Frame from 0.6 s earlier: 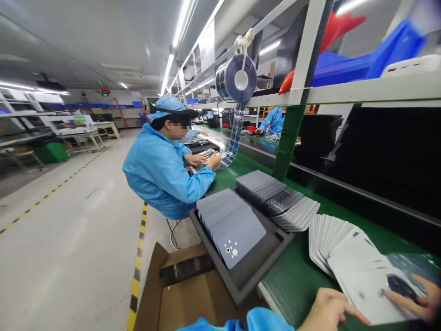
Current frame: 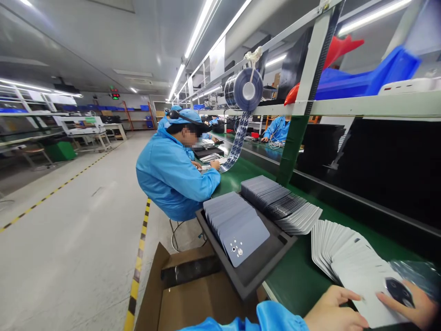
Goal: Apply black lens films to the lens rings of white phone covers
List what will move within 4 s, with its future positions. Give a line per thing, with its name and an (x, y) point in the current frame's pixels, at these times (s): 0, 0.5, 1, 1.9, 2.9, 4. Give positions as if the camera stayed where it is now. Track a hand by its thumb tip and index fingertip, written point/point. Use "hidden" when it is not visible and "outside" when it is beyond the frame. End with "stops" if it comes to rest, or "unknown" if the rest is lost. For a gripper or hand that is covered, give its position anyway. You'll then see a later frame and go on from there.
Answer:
white phone cover: (376, 294) (411, 322) hidden hidden hidden hidden
blue protective lens film: (399, 292) outside hidden hidden hidden hidden
left hand: (372, 325)/(358, 298) (347, 290)/(366, 305) unknown

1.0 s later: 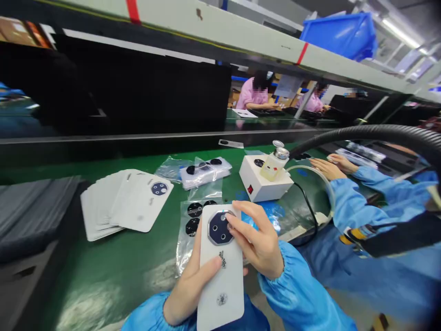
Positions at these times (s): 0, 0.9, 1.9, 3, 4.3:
white phone cover: (221, 265) (237, 263) (236, 271) (236, 274) (237, 266)
blue protective lens film: (221, 228) (241, 237) (241, 241) (243, 249) (242, 248)
left hand: (222, 252)/(199, 221) (238, 259)/(231, 225) (236, 263)/(223, 228) (231, 273)/(220, 227) (232, 275)/(228, 230)
right hand: (237, 228)/(225, 218) (252, 221)/(251, 227) (256, 225)/(253, 227) (254, 232)/(256, 232) (252, 234)/(253, 239)

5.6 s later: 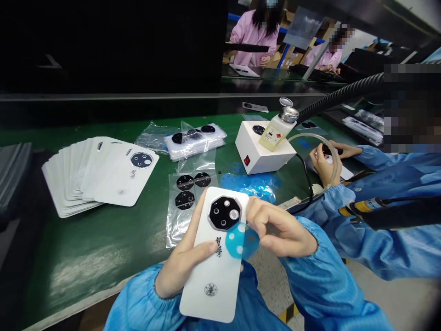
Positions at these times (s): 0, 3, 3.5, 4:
white phone cover: (216, 254) (290, 260) (341, 258) (248, 275)
left hand: (218, 238)/(198, 196) (314, 249)/(294, 213) (364, 240)/(363, 229) (261, 260)/(243, 219)
right hand: (261, 244)/(263, 244) (319, 236)/(299, 234) unknown

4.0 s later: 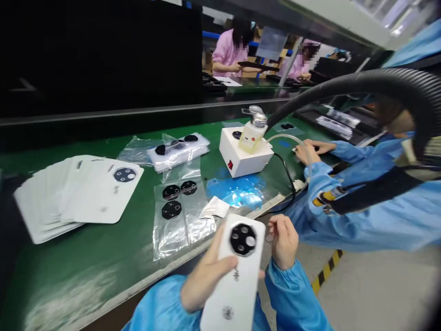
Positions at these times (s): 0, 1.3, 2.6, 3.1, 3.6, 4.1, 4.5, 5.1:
white phone cover: (234, 274) (168, 270) hidden hidden hidden (164, 244) (162, 241) (167, 256)
white wiping cloth: (216, 209) hidden (258, 109) (256, 111) (236, 135) (174, 228) (181, 229) (191, 234)
left hand: (243, 256)/(229, 221) (162, 248)/(151, 217) unknown

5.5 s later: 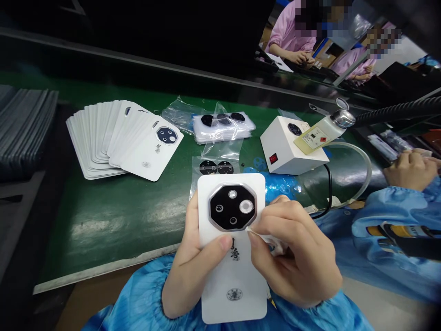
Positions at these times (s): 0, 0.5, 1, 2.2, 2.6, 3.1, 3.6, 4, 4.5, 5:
white phone cover: (233, 247) (231, 239) (232, 230) (233, 229) (234, 228) (240, 256) (239, 264) (236, 250) (236, 240) (236, 238)
white wiping cloth: (273, 243) (258, 239) (254, 236) (255, 236) (256, 234) (288, 256) (293, 259) (273, 251) (256, 239) (255, 235)
left hand: (230, 225)/(213, 186) (226, 226)/(184, 185) (229, 227)/(215, 188) (227, 234)/(217, 194) (231, 235)/(220, 197) (233, 240)/(214, 192) (235, 241)/(213, 185) (230, 234)/(204, 180) (231, 232)/(212, 184) (233, 231)/(226, 182)
right hand: (252, 229)/(251, 235) (244, 225)/(241, 232) (242, 223)/(239, 232) (244, 219)/(239, 228) (244, 218)/(240, 229) (262, 238)/(267, 246) (267, 242)/(276, 248) (253, 232)/(253, 240) (248, 229)/(243, 232) (246, 225)/(239, 232)

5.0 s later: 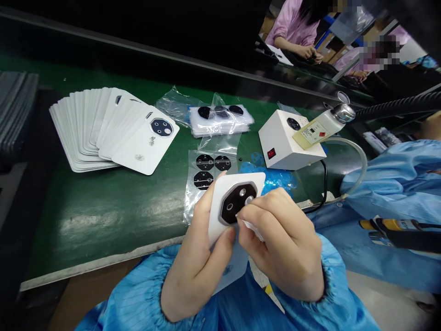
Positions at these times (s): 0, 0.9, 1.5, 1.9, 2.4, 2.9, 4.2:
white phone cover: (233, 233) (241, 257) (236, 242) (236, 225) (239, 246) (240, 254) (219, 234)
white wiping cloth: (252, 229) (305, 251) (272, 246) (263, 238) (297, 248) (306, 249) (304, 238)
left hand: (230, 225)/(223, 175) (235, 232)/(210, 175) (232, 226)/(184, 177) (232, 231)/(218, 197) (236, 229)/(193, 177) (239, 230)/(206, 176) (218, 211)/(186, 167)
right hand: (244, 219)/(236, 226) (273, 230)/(282, 239) (252, 227)/(252, 235) (246, 221)/(244, 232) (267, 229)/(273, 237) (279, 230)/(283, 241) (276, 220)/(278, 226)

